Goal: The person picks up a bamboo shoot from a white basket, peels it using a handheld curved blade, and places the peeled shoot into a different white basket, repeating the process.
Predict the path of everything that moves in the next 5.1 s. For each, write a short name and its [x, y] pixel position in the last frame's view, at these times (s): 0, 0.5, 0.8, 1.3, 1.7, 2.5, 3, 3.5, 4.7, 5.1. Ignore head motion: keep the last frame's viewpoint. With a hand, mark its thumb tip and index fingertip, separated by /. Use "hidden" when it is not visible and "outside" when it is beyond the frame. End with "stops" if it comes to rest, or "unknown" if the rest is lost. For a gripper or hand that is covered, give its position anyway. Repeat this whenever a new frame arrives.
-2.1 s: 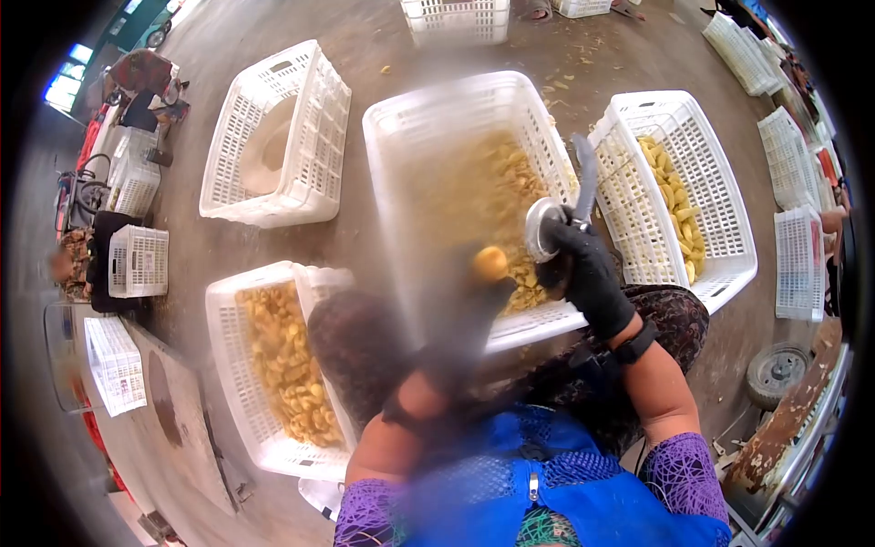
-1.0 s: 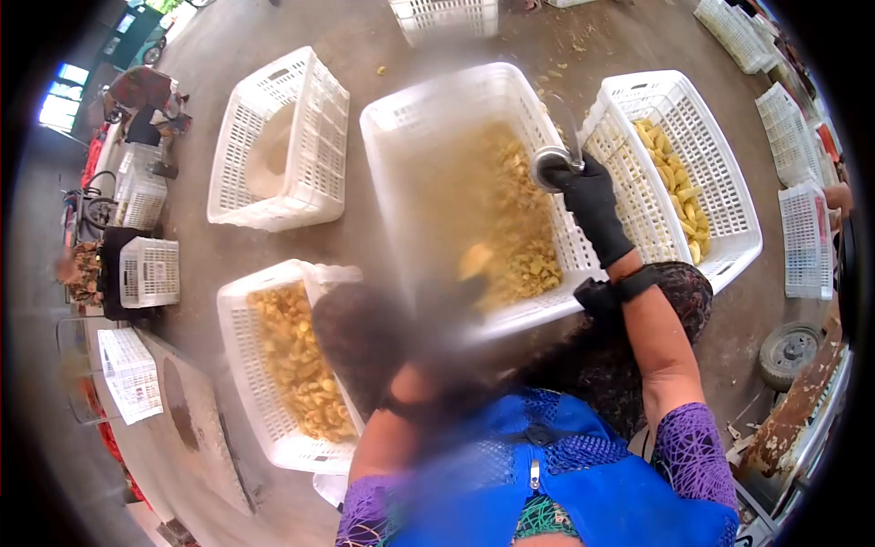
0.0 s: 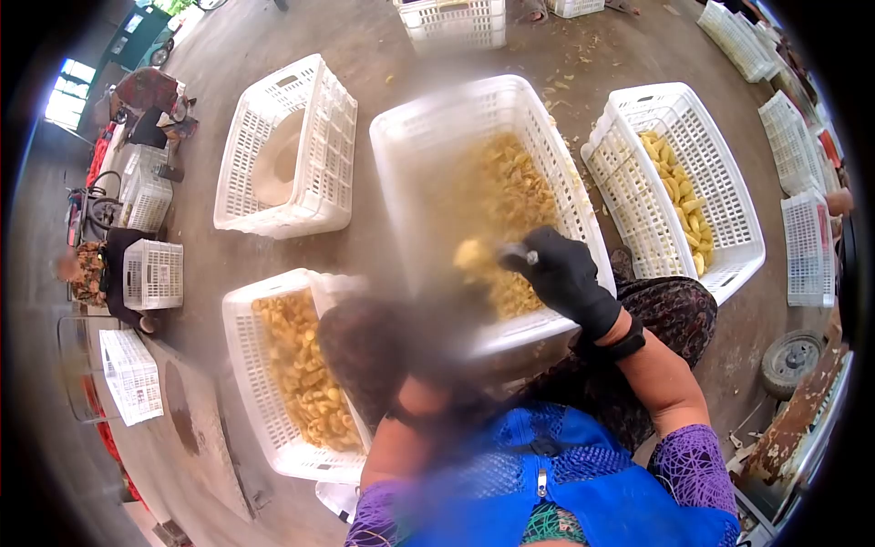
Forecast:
curved peeling knife with round metal scraper: [521, 256] [507, 267] [541, 222] [545, 216] [569, 203] [547, 219] [529, 239] [540, 225] stops
short yellow bamboo shoot: [472, 256] [484, 254] [457, 255] [501, 271] [502, 266] [499, 267] [498, 261] [491, 263] [498, 267] [501, 273]
left hand: [481, 282]/[484, 255] [502, 305]/[501, 296] [472, 292]/[474, 264] [524, 286]/[521, 252] [509, 292]/[511, 273] [506, 288]/[511, 269] [504, 281]/[508, 266] [495, 282]/[500, 268] [522, 300]/[522, 280] [524, 307]/[521, 291]
right hand: [511, 253]/[525, 244] [531, 253]/[531, 254] [537, 226]/[541, 218] [524, 235]/[525, 238] [539, 231]/[534, 225] [519, 244]/[520, 232] [523, 231]/[526, 222] [517, 241]/[517, 236] [519, 237]/[520, 246] [524, 246]/[522, 243]

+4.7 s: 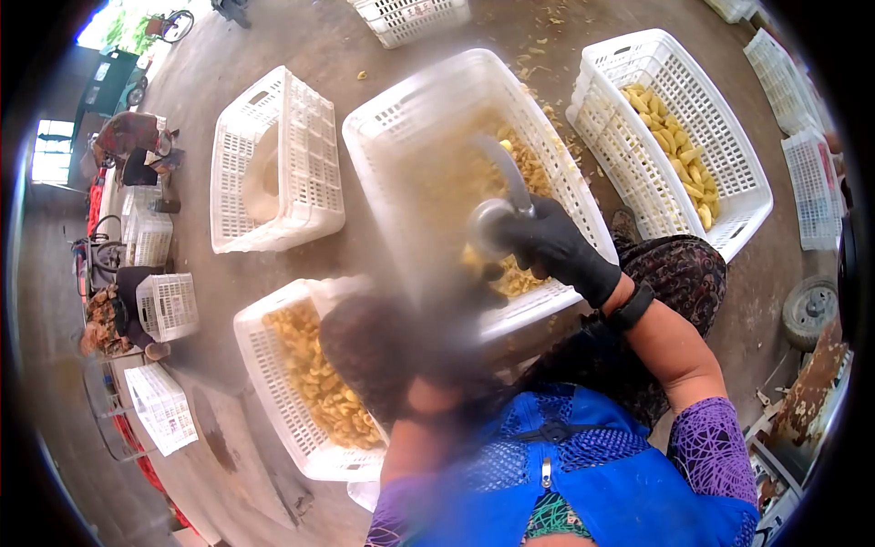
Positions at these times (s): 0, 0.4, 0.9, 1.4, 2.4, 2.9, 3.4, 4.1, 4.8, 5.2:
curved peeling knife with round metal scraper: [515, 201] [518, 205] [533, 178] [546, 173] [509, 261] [512, 242] [516, 268] [521, 274] [515, 261] [512, 257]
short yellow bamboo shoot: [473, 256] [478, 261] [470, 254] [471, 255] [465, 261] [473, 294] [482, 265] [492, 267] [463, 251] [465, 251]
left hand: [503, 288]/[500, 266] [507, 294]/[503, 277] [482, 286]/[483, 263] [494, 281]/[490, 249] [503, 295]/[493, 260] [488, 304]/[478, 272] [500, 299]/[497, 282] [501, 294]/[503, 282] [486, 290]/[485, 268] [498, 302]/[498, 292]
right hand: [491, 221]/[496, 229] [499, 230]/[500, 225] [512, 191]/[514, 190] [522, 188]/[527, 182] [523, 245]/[528, 237] [536, 236]/[539, 233] [528, 253]/[529, 247] [538, 254]/[536, 247] [522, 253]/[530, 244] [534, 237]/[535, 233]

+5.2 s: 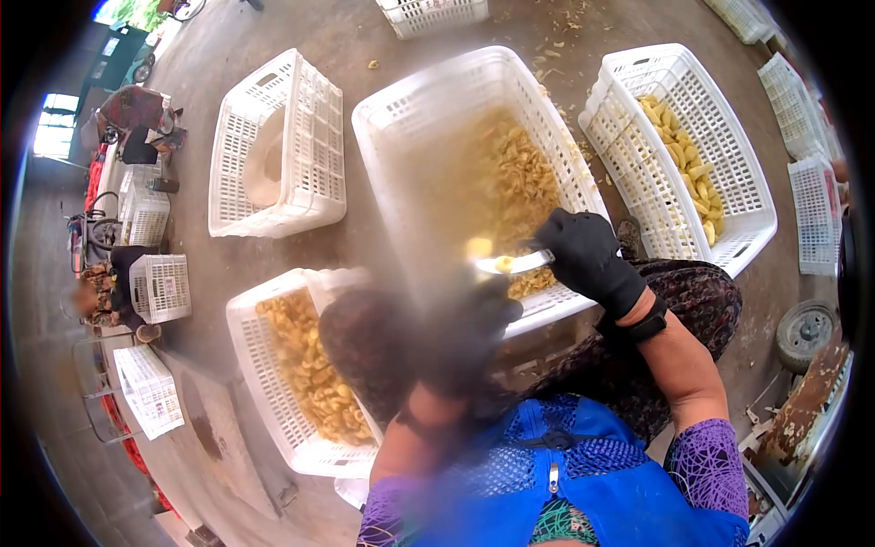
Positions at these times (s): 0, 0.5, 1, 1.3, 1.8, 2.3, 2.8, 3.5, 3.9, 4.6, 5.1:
curved peeling knife with round metal scraper: [524, 261] [547, 225] [551, 244] [536, 261] [530, 240] [528, 255] [523, 260] [661, 231] [726, 227] [768, 228] [745, 220]
short yellow bamboo shoot: [479, 252] [473, 257] [484, 254] [484, 254] [458, 248] [440, 235] [428, 232] [614, 192] [736, 182] [767, 203] [777, 189]
left hand: [510, 307]/[511, 296] [490, 299]/[483, 258] [503, 294]/[498, 254] [506, 290]/[499, 252] [474, 275]/[463, 250] [446, 259]/[434, 229] [440, 246]/[424, 222] [610, 216]/[610, 193] [734, 195]/[733, 190] [760, 222]/[763, 221] [773, 215]/[781, 201]
right hand: [547, 242]/[549, 238] [539, 235]/[539, 228] [539, 249]/[548, 236] [539, 262]/[549, 249] [570, 229]/[572, 230] [570, 241]/[575, 244] [566, 247]/[570, 248] [653, 237]/[654, 227] [722, 230]/[729, 226] [766, 231]/[769, 227] [743, 221]/[745, 223]

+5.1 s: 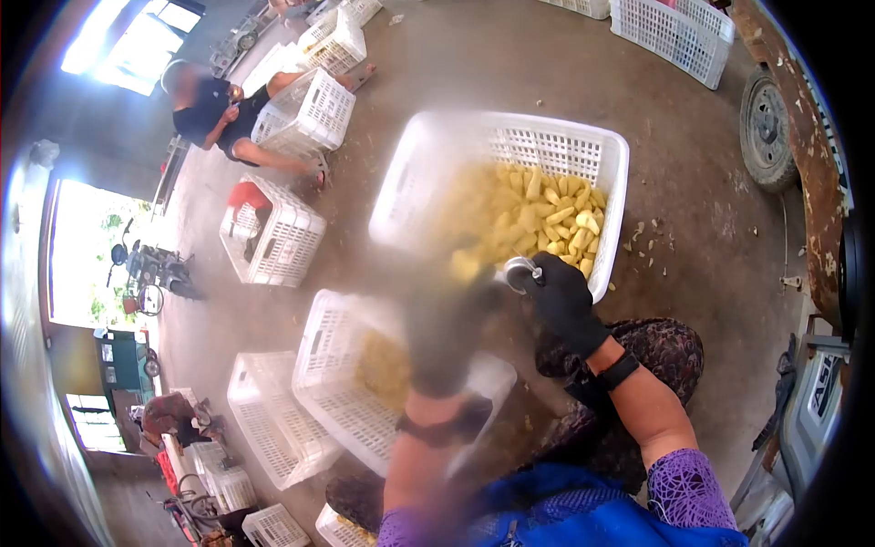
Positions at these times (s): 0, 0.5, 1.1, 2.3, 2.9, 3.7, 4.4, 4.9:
curved peeling knife with round metal scraper: [524, 271] [460, 331] [390, 392] [417, 521] [403, 505] [318, 406] [339, 395] [333, 395]
long curved yellow bamboo shoot: hidden hidden hidden hidden hidden [260, 494] [335, 457] [340, 461]
left hand: [491, 289]/[485, 264] [351, 403]/[346, 386] outside/[294, 545] outside [379, 538]/[376, 539] [265, 509]/[260, 486] [342, 471]/[334, 458] [347, 472]/[332, 461]
right hand: [518, 281]/[530, 269] [487, 325]/[483, 311] [400, 394]/[407, 399] [424, 528]/[427, 527] [410, 514]/[413, 510] [321, 420]/[335, 420] [339, 414]/[346, 407] [339, 423]/[342, 415]

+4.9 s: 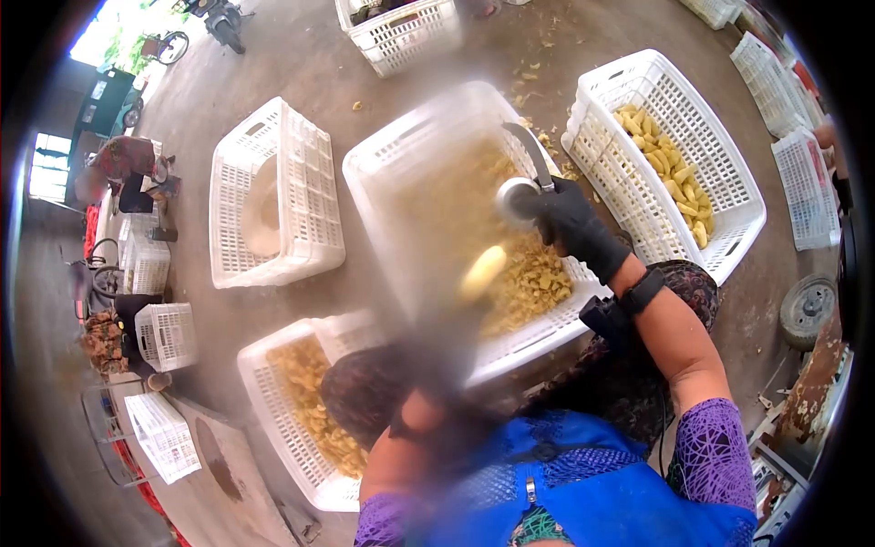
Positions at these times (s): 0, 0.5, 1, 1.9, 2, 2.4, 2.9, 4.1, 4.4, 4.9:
curved peeling knife with round metal scraper: [539, 178] [525, 207] [565, 156] [502, 234] [510, 205] [522, 215] [524, 214] [519, 231] [516, 234] [525, 226]
long curved yellow bamboo shoot: [483, 271] [495, 260] [475, 287] [476, 301] [493, 288] [502, 288] [486, 287] [498, 277] stops
left hand: [478, 294]/[471, 264] [496, 279]/[478, 254] [476, 292]/[462, 285] [486, 306]/[483, 285] [494, 314]/[490, 292] [508, 316]/[500, 296] [496, 301]/[489, 279] [492, 301]/[497, 299] [487, 313]/[489, 293] [483, 311]/[486, 284]
right hand: [513, 216]/[513, 210] [537, 209]/[527, 216] [563, 208]/[544, 175] [493, 256]/[496, 246] [499, 228]/[505, 221] [518, 223]/[519, 209] [507, 234]/[503, 234] [515, 245]/[522, 233] [508, 257]/[513, 244] [512, 248]/[513, 244]

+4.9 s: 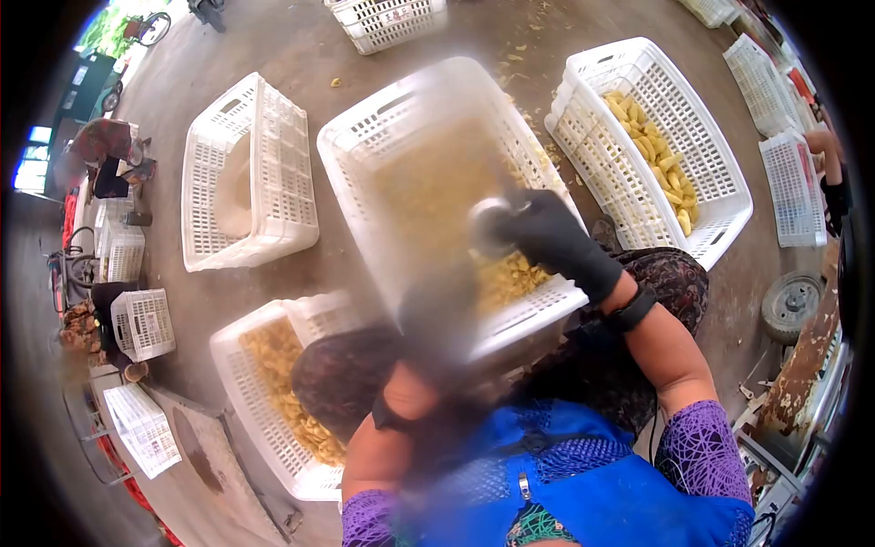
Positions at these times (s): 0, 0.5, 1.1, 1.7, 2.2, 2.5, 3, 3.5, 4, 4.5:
curved peeling knife with round metal scraper: [509, 201] [508, 247] [511, 222] [503, 234] [525, 201] [533, 182] [517, 187] [524, 166] [526, 188] [524, 188]
long curved yellow bamboo shoot: [479, 256] [460, 245] [461, 252] [454, 248] [453, 243] [466, 247] [467, 254] [476, 256] stops
left hand: [462, 290]/[466, 262] [446, 275]/[439, 259] [445, 280]/[441, 264] [436, 272]/[439, 254] [454, 272]/[460, 252] [462, 269]/[473, 251] [463, 273]/[470, 251] [468, 282]/[475, 256] [474, 275]/[482, 255] [454, 261]/[475, 251]
right hand: [495, 223]/[496, 220] [510, 241]/[526, 234] [529, 227]/[533, 222] [500, 230]/[513, 222] [511, 212]/[517, 207] [506, 208]/[502, 197] [496, 204]/[496, 202] [504, 190]/[505, 186] [500, 205]/[500, 214] [503, 214]/[501, 217]

